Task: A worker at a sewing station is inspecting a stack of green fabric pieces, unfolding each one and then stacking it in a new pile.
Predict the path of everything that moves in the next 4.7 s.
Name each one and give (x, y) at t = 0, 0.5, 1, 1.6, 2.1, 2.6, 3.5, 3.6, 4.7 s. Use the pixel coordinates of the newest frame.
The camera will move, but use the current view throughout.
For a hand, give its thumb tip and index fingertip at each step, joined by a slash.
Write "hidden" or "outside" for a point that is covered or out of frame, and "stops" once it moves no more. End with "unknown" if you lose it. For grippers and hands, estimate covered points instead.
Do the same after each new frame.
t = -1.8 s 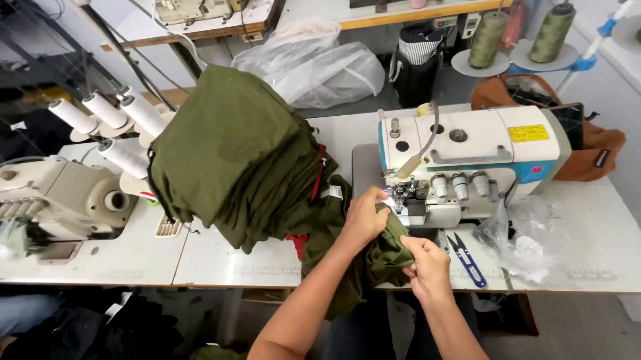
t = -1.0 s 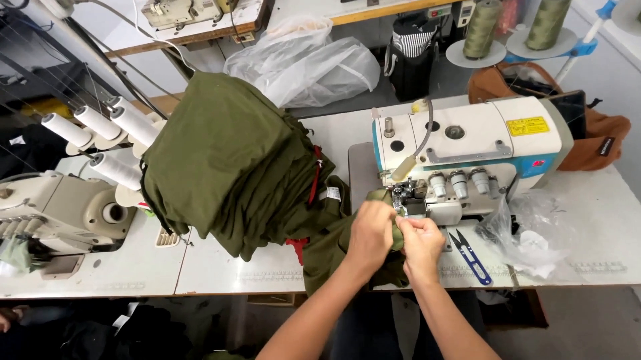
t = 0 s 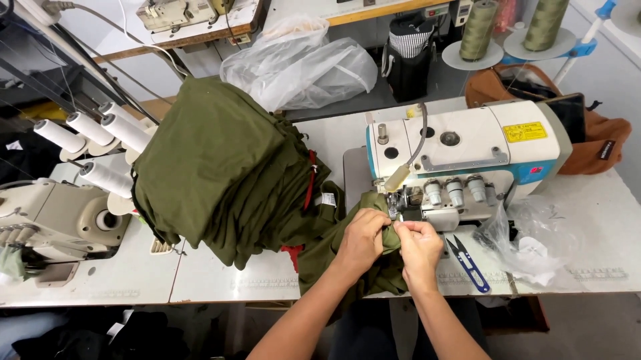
olive green garment: (339, 250) (337, 253) (351, 266) (355, 257) (351, 247) (357, 274) (348, 251) (348, 249) (345, 276)
left hand: (380, 224)/(388, 226) (377, 215)/(387, 217) (339, 244)/(344, 236) (357, 234)/(362, 245) (369, 246)/(370, 257) (371, 241)/(366, 235) (382, 267)/(374, 255) (377, 265)/(371, 256) (373, 258)/(369, 247)
right hand: (397, 223)/(402, 225) (397, 223)/(401, 223) (367, 245)/(375, 243) (376, 269)/(375, 261) (376, 280)/(378, 263) (411, 255)/(404, 254) (388, 283)/(392, 281) (389, 280)/(391, 278) (385, 260)/(382, 250)

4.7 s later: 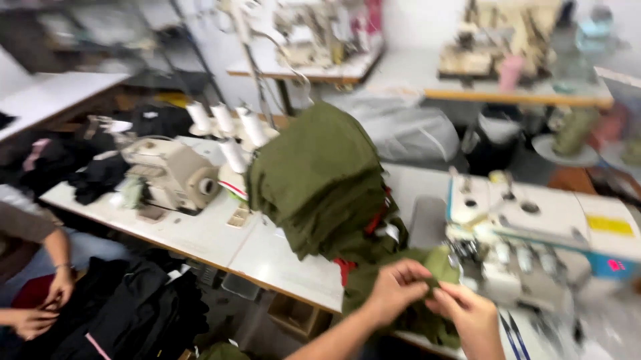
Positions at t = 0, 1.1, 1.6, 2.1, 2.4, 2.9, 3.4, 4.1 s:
olive green garment: (396, 295) (423, 266) (426, 270) (387, 318) (405, 304) (400, 288) (425, 282) (414, 296)
left hand: (427, 286)/(427, 275) (418, 284)/(407, 286) (428, 299)/(407, 292) (431, 313)/(425, 308) (429, 288)/(422, 294) (426, 255)/(417, 254) (435, 283)/(432, 280) (428, 278)/(417, 270)

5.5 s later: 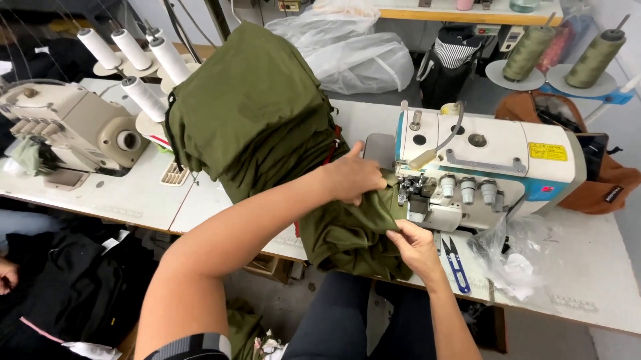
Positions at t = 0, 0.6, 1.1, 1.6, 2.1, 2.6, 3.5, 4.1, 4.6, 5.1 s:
olive green garment: (356, 232) (353, 227) (354, 242) (354, 242) (352, 241) (343, 219) (344, 217) (345, 214) (352, 215) (352, 216)
left hand: (354, 203)/(370, 188) (369, 174)/(362, 166) (393, 224)/(379, 224) (381, 238)/(374, 213) (385, 225)/(370, 220) (390, 248)/(386, 247) (396, 235)/(394, 232) (389, 221)/(395, 229) (383, 221)/(398, 216) (385, 202)/(396, 201)
right hand: (388, 231)/(382, 228) (395, 216)/(388, 205) (383, 250)/(376, 241) (386, 245)/(383, 242) (382, 237)/(380, 233) (389, 236)/(382, 226) (393, 234)/(394, 224) (392, 249)/(394, 231) (453, 270)/(451, 260) (444, 266)/(460, 259)

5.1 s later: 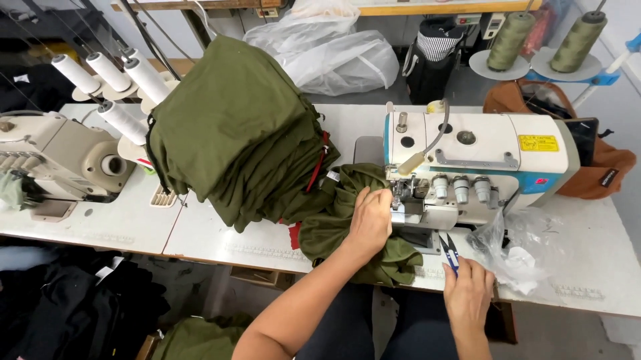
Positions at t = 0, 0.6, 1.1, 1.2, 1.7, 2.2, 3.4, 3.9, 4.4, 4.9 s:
olive green garment: (346, 225) (337, 235) (342, 231) (345, 233) (327, 239) (335, 233) (331, 234) (324, 228) (323, 214) (323, 212)
blue thread snips: (451, 255) (416, 240) (422, 235) (447, 252) (460, 264) stops
left hand: (378, 208)/(389, 206) (368, 213)/(374, 206) (355, 236)/(357, 234) (348, 241)/(350, 241) (277, 175)/(278, 176) (310, 244)/(311, 230) (310, 240)/(320, 230) (306, 153)/(289, 121) (346, 273)/(341, 265) (339, 265)/(341, 264)
right hand: (444, 266)/(460, 258) (415, 248)/(419, 231) (423, 252)/(429, 236) (446, 263)/(456, 249) (389, 268)/(387, 265) (379, 259)/(380, 247) (339, 268)/(357, 244) (356, 266)/(353, 264) (352, 263)/(346, 264) (349, 267)/(347, 266)

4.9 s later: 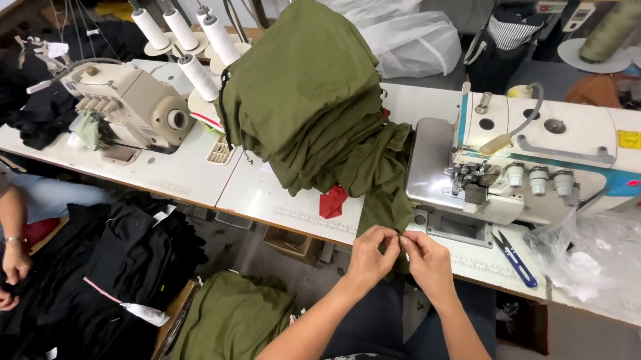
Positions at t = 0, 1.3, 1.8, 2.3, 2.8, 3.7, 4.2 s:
olive green garment: (384, 185) (385, 213) (408, 212) (387, 211) (387, 208) (384, 204) (388, 208)
small green fabric band: hidden hidden hidden hidden (516, 338) (454, 325) (454, 328)
left hand: (394, 239)/(395, 238) (362, 211)/(357, 211) (380, 207)/(385, 199) (375, 195)/(379, 174) (398, 250)/(405, 238) (398, 241)/(398, 227) (404, 227)/(394, 223)
right hand: (403, 242)/(400, 241) (443, 237)/(442, 232) outside unknown

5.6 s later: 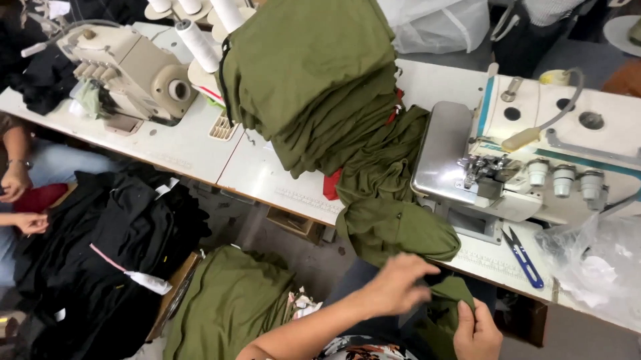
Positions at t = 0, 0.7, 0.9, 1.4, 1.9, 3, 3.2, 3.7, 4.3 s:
small green fabric band: (444, 310) (432, 298) (421, 295) (404, 290) (405, 290) (427, 294) (445, 304) (472, 323) (438, 292)
left hand: (428, 296)/(438, 272) (425, 291)/(429, 289) (405, 275)/(415, 277) (366, 226)/(371, 224) (397, 277)/(424, 253) (436, 293)/(444, 270) (415, 280)/(417, 276) (470, 302)/(469, 308) (451, 284)/(445, 287)
right hand: (461, 305)/(460, 301) (460, 288)/(456, 286) (455, 285)/(447, 285) (449, 285)/(448, 277) (405, 282)/(404, 261) (440, 279)/(431, 281) (458, 300)/(448, 305) (498, 315)/(481, 306) (464, 276)/(457, 275)

